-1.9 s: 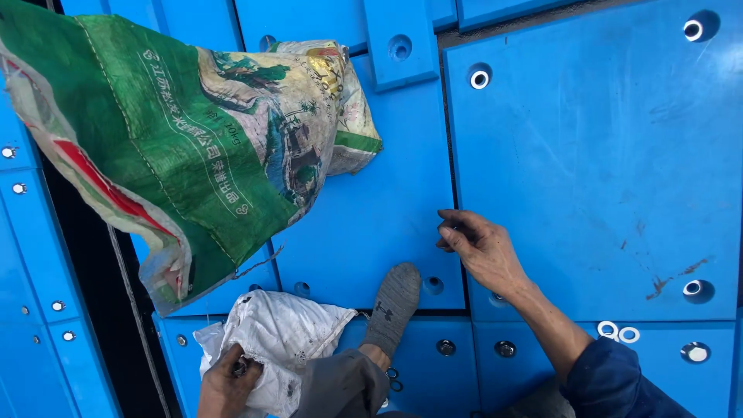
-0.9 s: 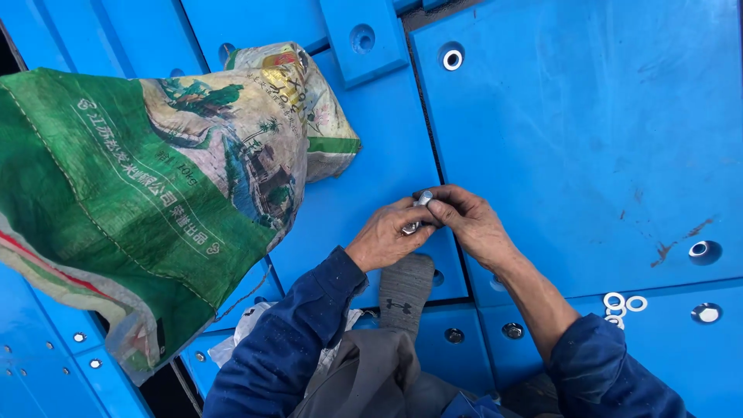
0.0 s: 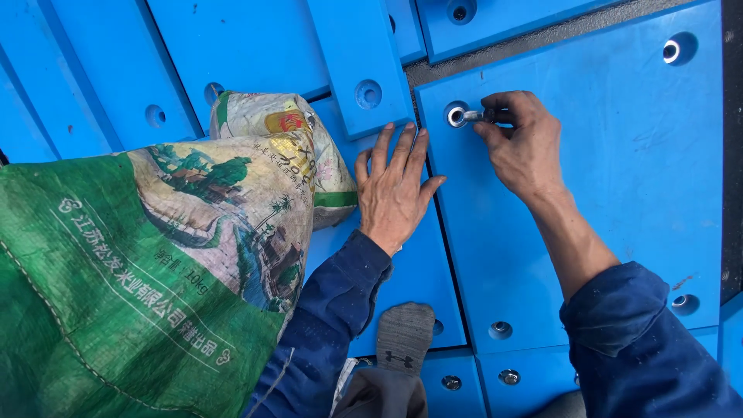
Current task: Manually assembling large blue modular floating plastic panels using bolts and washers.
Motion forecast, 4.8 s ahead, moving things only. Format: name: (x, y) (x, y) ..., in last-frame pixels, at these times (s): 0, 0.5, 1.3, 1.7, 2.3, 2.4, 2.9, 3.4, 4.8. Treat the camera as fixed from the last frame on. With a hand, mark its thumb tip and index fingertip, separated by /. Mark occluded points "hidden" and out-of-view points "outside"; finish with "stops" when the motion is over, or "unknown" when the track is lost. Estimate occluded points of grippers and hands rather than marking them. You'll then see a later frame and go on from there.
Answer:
silver hex bolt: (474, 116) hidden hidden hidden hidden hidden (458, 116) (459, 109) (487, 119)
left hand: (442, 183)/(424, 137) (468, 168)/(433, 102) (468, 169)/(437, 105) (466, 169)/(436, 106) (467, 170)/(434, 107) (465, 170)/(433, 107) (440, 111)/(432, 78) (438, 109)/(429, 80) (399, 237)/(395, 216)
right hand: (478, 128)/(488, 106) (464, 116)/(459, 110) (469, 125)/(473, 120) (464, 127)/(469, 121) (467, 137)/(470, 116) (465, 137)/(467, 114) (458, 121)/(473, 114) (451, 122)/(471, 105) (477, 146)/(490, 137)

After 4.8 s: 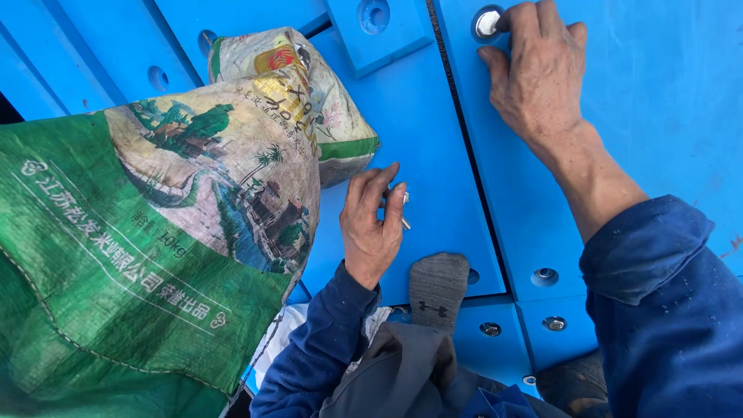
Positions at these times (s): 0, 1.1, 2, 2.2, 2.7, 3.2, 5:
silver hex bolt: (489, 23) (486, 8) stops
silver hex bolt: hidden (545, 245) outside outside outside outside outside
left hand: (401, 184)/(396, 162) (546, 251)/(545, 240) (517, 258)/(520, 239) stops
right hand: (483, 62)/(496, 47) (632, 302)/(652, 272) outside outside outside outside outside

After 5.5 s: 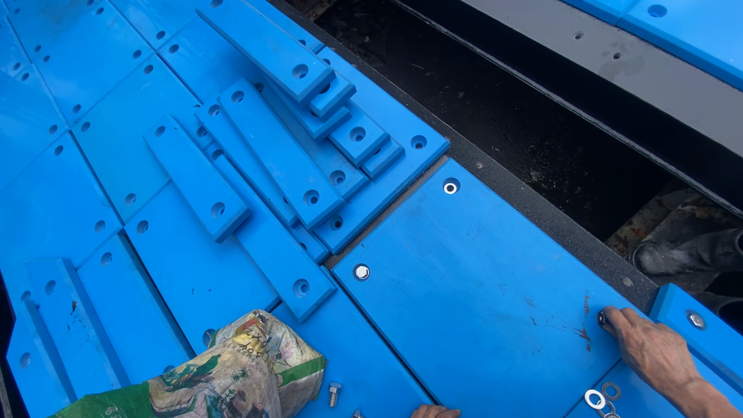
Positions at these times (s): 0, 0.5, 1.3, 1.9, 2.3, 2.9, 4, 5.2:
silver hex bolt: (605, 317) (616, 322) (632, 317) (633, 310) (632, 309) (637, 325) (607, 328) (607, 328)
silver hex bolt: (358, 415) (358, 415) (358, 415) (358, 415) (358, 415) (358, 415) (359, 384) outside
flat silver washer: (594, 398) (594, 398) (594, 398) (594, 398) (594, 398) (594, 398) (486, 394) outside
right hand: (618, 332)/(612, 319) (620, 335)/(629, 333) (636, 333)/(642, 323) (621, 318)/(642, 327) (622, 315)/(645, 322) (638, 323)/(665, 328) (498, 402)/(498, 397) (451, 417)/(446, 412)

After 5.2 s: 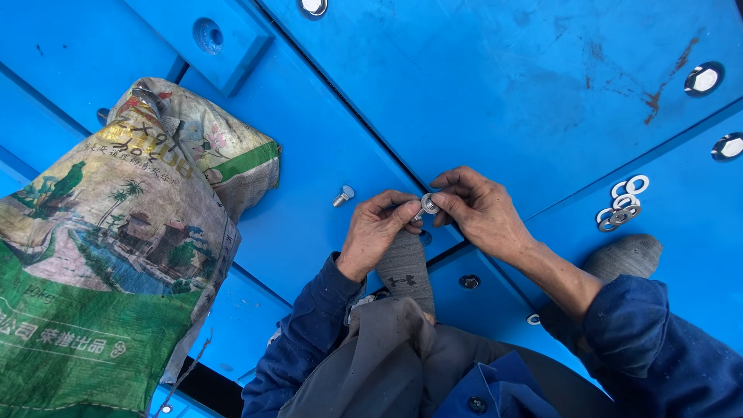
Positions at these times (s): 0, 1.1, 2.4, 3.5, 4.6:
silver hex bolt: (418, 215) (466, 223) (398, 115) (374, 214) (387, 207)
silver hex bolt: (344, 195) (344, 195) (344, 195) (344, 195) (456, 197)
flat silver washer: (430, 203) (470, 229) (403, 114) (378, 212) (385, 209)
left hand: (411, 208)/(418, 202) (463, 240)/(458, 244) (382, 119)/(395, 110) (321, 222)/(299, 210) (440, 199)/(454, 187)
right hand: (440, 198)/(433, 192) (473, 246)/(472, 229) (403, 128)/(401, 103) (388, 218)/(376, 200) (617, 196)/(633, 183)

